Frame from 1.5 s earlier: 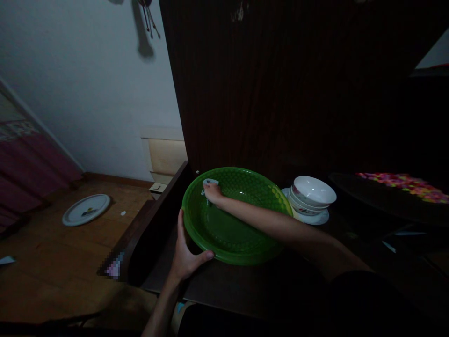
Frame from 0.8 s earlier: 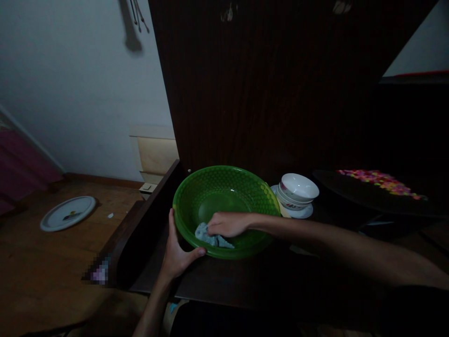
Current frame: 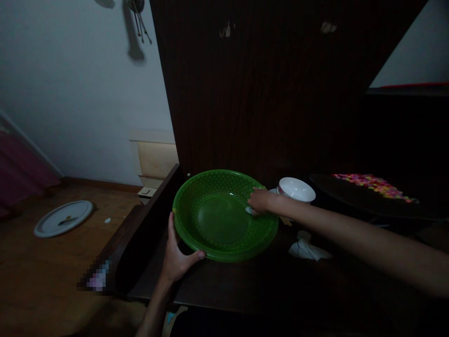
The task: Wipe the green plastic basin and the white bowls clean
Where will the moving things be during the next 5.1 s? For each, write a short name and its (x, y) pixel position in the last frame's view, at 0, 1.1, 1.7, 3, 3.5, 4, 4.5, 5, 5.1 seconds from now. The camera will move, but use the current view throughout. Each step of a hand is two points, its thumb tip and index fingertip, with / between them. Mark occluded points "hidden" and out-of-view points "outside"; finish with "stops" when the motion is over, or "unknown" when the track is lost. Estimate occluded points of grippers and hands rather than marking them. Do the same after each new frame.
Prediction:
light blue wiping cloth: (252, 206) (210, 205) (247, 197) (194, 197) (179, 192) (182, 225) (239, 241) (242, 185) (247, 186)
left hand: (203, 251)/(170, 214) (204, 252)/(170, 214) (204, 252)/(170, 215) (202, 252)/(167, 215) (201, 252)/(170, 212) (201, 254)/(170, 211) (202, 252)/(174, 211) (201, 253)/(200, 232) (202, 255)/(199, 233)
right hand: (253, 214)/(254, 210) (219, 213)/(221, 218) (252, 204)/(251, 208) (200, 189)/(198, 191) (179, 201)/(170, 197) (190, 235)/(188, 236) (248, 240)/(244, 240) (257, 191)/(245, 191) (258, 193)/(246, 193)

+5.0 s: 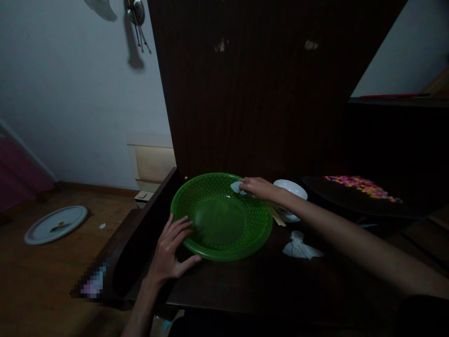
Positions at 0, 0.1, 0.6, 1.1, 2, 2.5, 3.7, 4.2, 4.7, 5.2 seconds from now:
green plastic basin: (222, 216) (222, 216) (221, 216) (221, 216) (223, 216) (224, 216) (223, 221) (219, 220) (214, 218) (212, 218)
light blue wiping cloth: (238, 187) (243, 188) (260, 220) (269, 205) (260, 239) (231, 251) (242, 254) (252, 245) (240, 254) (229, 257)
left hand: (198, 254)/(197, 234) (200, 256)/(196, 235) (201, 256)/(193, 238) (202, 257)/(192, 238) (202, 257)/(192, 238) (202, 253)/(193, 237) (198, 260)/(188, 240) (204, 262)/(192, 243) (200, 267)/(192, 240) (200, 263)/(184, 251)
right hand: (252, 193)/(241, 194) (253, 195)/(242, 195) (276, 228)/(259, 224) (286, 204)/(269, 197) (261, 240)/(250, 234) (223, 270)/(231, 252) (238, 276)/(243, 256) (209, 264)/(222, 262) (242, 263)/(233, 242) (232, 251)/(239, 255)

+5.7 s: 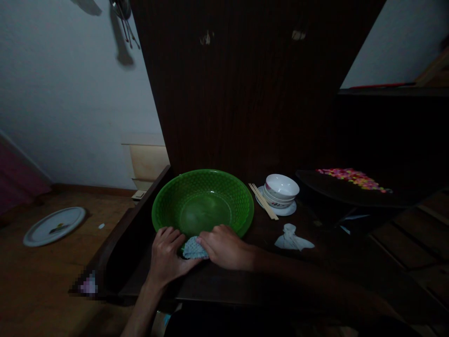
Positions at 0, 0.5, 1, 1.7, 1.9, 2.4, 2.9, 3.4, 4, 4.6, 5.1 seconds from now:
green plastic basin: (203, 212) (206, 211) (210, 213) (210, 214) (213, 214) (213, 213) (213, 213) (213, 214) (213, 213) (214, 212) (210, 211)
light blue wiping cloth: (194, 248) (218, 219) (215, 242) (208, 205) (217, 177) (209, 179) (179, 200) (185, 234) (223, 236) (166, 192) (159, 230)
left hand: (202, 249)/(186, 248) (193, 253)/(188, 229) (201, 257)/(189, 235) (177, 241)/(161, 217) (165, 221)/(152, 208) (177, 228)/(161, 208) (177, 229)/(159, 209) (164, 223)/(155, 213) (149, 225)/(160, 210) (161, 219)/(166, 212) (147, 225)/(161, 213)
right hand: (197, 240)/(203, 247) (219, 213)/(222, 216) (215, 241)/(222, 245) (207, 196)/(208, 204) (219, 178)/(219, 179) (209, 186)/(205, 179) (180, 202)/(175, 199) (185, 235)/(178, 231) (225, 230)/(219, 232) (174, 201)/(161, 198) (181, 235)/(158, 248)

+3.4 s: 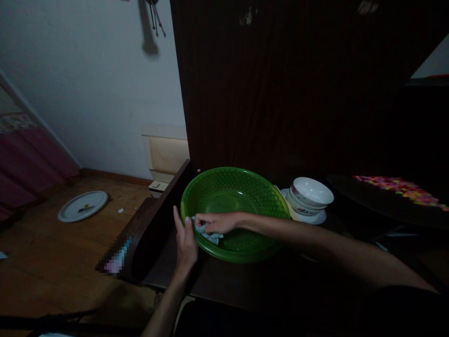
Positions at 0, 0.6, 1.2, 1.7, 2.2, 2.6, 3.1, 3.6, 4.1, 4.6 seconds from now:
light blue wiping cloth: (207, 232) (246, 239) (187, 186) (183, 226) (237, 259) (258, 197) (206, 194) (223, 178) (254, 213) (207, 186)
left hand: (186, 218)/(176, 206) (173, 220)/(181, 204) (183, 214)/(188, 206) (170, 218)/(183, 208) (190, 213)/(189, 201) (188, 211)/(180, 201) (202, 228)/(206, 227) (202, 226)/(196, 236) stops
right hand: (207, 233)/(201, 229) (248, 233)/(242, 234) (196, 197)/(182, 192) (205, 233)/(182, 244) (256, 250)/(252, 278) (273, 196)/(259, 202) (212, 203)/(205, 206) (229, 185)/(222, 188) (241, 214)/(239, 209) (212, 196)/(208, 198)

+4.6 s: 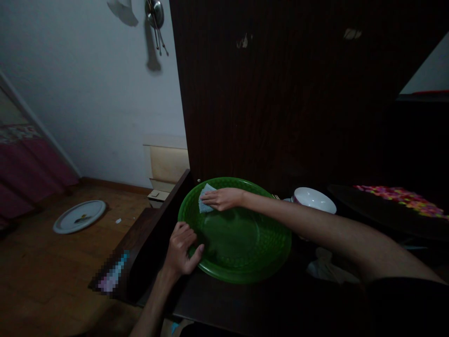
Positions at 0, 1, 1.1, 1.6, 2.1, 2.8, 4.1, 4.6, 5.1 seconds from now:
light blue wiping cloth: (206, 198) (266, 210) (267, 222) (235, 239) (218, 203) (227, 225) (233, 252) (193, 201) (180, 235)
left hand: (202, 243)/(194, 252) (194, 245)/(191, 255) (194, 244)/(191, 256) (199, 244)/(194, 256) (199, 247)/(205, 236) (196, 248)/(190, 224) (204, 263)/(177, 222) (201, 259)/(174, 221) (200, 258)/(178, 223)
right hand: (212, 207)/(208, 209) (273, 213)/(269, 219) (276, 224)/(272, 230) (245, 230)/(233, 236) (218, 213)/(218, 210) (230, 216)/(226, 221) (232, 239)/(223, 248) (200, 201)/(187, 194) (198, 236)/(175, 240)

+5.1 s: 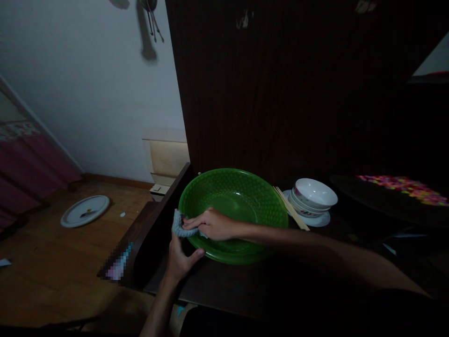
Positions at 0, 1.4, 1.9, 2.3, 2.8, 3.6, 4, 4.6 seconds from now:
light blue wiping cloth: (182, 226) (222, 208) (242, 221) (225, 202) (233, 235) (230, 233) stops
left hand: (202, 247)/(179, 215) (200, 249)/(185, 218) stops
right hand: (199, 227)/(177, 231) (228, 224)/(225, 224) (240, 211)/(237, 217) (234, 215)/(228, 214) (238, 222)/(227, 230) (236, 222)/(228, 230) unknown

